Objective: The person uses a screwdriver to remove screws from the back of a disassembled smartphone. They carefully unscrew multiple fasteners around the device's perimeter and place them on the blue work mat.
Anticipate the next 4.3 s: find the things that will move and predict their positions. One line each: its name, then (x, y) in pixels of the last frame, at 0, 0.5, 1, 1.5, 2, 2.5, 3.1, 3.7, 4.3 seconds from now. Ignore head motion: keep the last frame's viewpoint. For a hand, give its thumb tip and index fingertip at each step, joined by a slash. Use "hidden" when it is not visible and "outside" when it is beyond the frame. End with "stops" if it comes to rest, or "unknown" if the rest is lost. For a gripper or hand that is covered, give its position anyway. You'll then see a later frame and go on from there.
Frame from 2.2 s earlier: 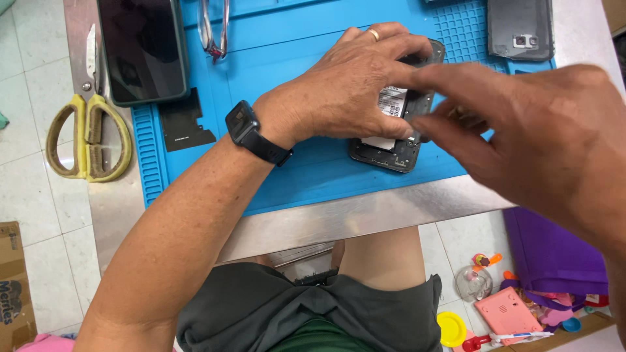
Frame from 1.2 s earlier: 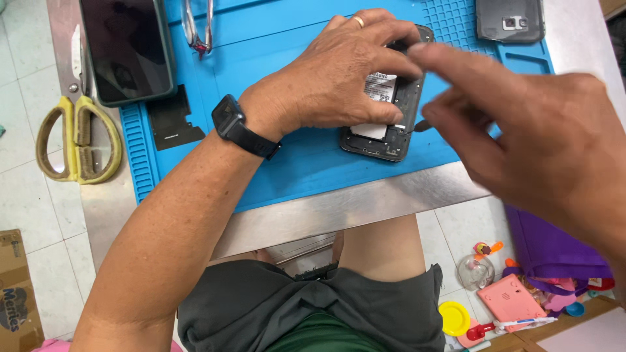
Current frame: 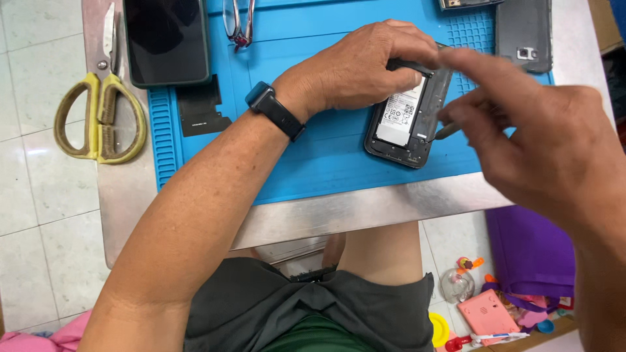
gold precision screwdriver: (474, 117) (501, 122) (554, 46) outside outside outside (492, 23) (515, 12) (513, 129)
left hand: (411, 77)/(434, 76) (420, 67)/(447, 58) (401, 22)/(411, 14) (397, 20)/(407, 14) (406, 25)/(406, 41) (404, 24)/(405, 35) (401, 38)/(408, 37) (398, 36)/(397, 48) (400, 35)/(399, 47)
right hand: (461, 104)/(445, 51) (479, 105)/(494, 66) (571, 30)/(579, 37) outside outside outside outside/(512, 20) outside (542, 116)/(515, 121)

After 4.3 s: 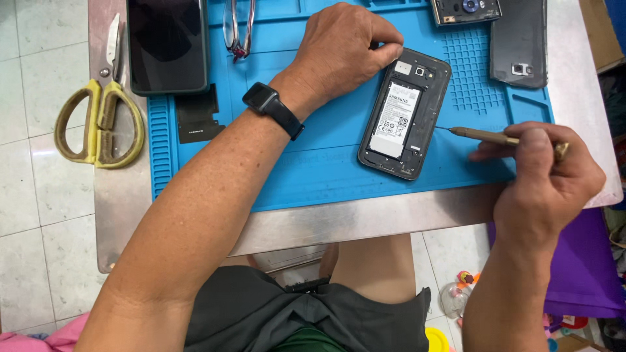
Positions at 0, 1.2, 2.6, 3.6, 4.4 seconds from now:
gold precision screwdriver: (504, 140) (489, 175) (437, 167) (484, 68) (492, 63)
left hand: (393, 45)/(393, 57) (391, 43)/(388, 57) (384, 41)/(370, 59) (393, 37)/(382, 60) (373, 43)/(402, 48)
right hand: (531, 127)/(507, 132) (524, 164)/(501, 169) (446, 167)/(442, 159) (505, 54)/(493, 57) (513, 66)/(502, 57)

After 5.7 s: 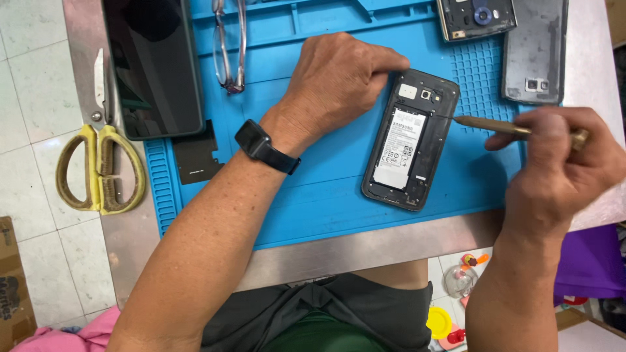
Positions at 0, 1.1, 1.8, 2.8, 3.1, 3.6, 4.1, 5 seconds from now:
gold precision screwdriver: (509, 128) (569, 117) (545, 125) (547, 126) (560, 116) (572, 185) (474, 196) (463, 145)
opened Samsung phone with white battery: (411, 140) (411, 140) (411, 140) (411, 140) (411, 140) (411, 140) (412, 141) (396, 94)
left hand: (374, 68)/(406, 68) (378, 68)/(406, 65) (378, 69)/(405, 64) (382, 66)/(406, 62) (380, 66)/(405, 61) (389, 158)/(425, 57) (403, 186)/(456, 77) (371, 34)/(416, 53)
right hand: (544, 109)/(517, 121) outside/(589, 114) (605, 139)/(572, 126) (610, 139)/(572, 122) (616, 147)/(580, 114) (582, 220)/(580, 199) (412, 212)/(433, 209) (393, 179)/(426, 153)

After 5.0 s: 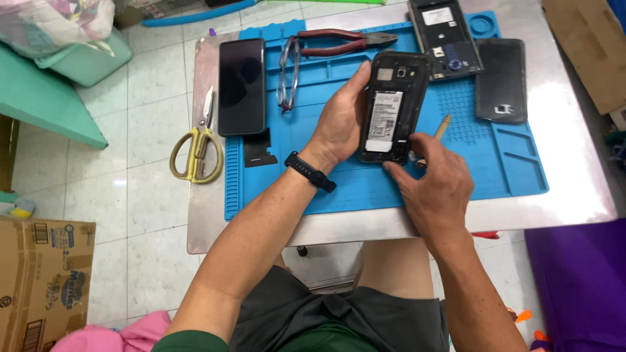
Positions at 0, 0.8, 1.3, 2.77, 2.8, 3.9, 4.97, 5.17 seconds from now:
gold precision screwdriver: (437, 136) (432, 140) (433, 141) (449, 154) (449, 155) (457, 156) (447, 152) (497, 222)
opened Samsung phone with white battery: (393, 109) (389, 115) (389, 121) (397, 132) (397, 132) (402, 136) (397, 147) (408, 159)
left hand: (367, 63)/(396, 74) (362, 68)/(389, 85) (360, 70)/(389, 88) (368, 76)/(393, 67) (368, 76)/(392, 67) (384, 88)/(407, 68) (389, 130)/(378, 123) (417, 100)/(402, 93)
right hand: (390, 165)/(411, 141) (408, 157)/(410, 141) (407, 158)/(410, 147) (421, 155)/(426, 149) (422, 155)/(426, 149) (427, 156)/(435, 148) (416, 161)/(419, 157) (455, 282)/(439, 245)

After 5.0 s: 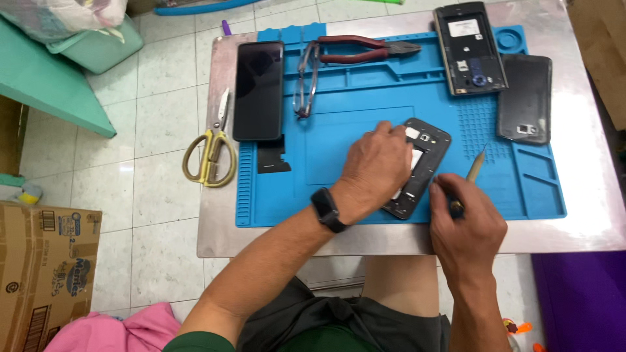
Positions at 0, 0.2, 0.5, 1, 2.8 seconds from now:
gold precision screwdriver: (469, 178) (517, 252) (588, 250) outside hidden
opened Samsung phone with white battery: (417, 168) (428, 182) stops
left hand: (408, 148)/(397, 140) (439, 121)/(424, 111) (503, 53)/(468, 9) (509, 17)/(478, 20) (495, 55)/(472, 20)
right hand: (436, 184)/(439, 180) (470, 309)/(456, 270) unknown

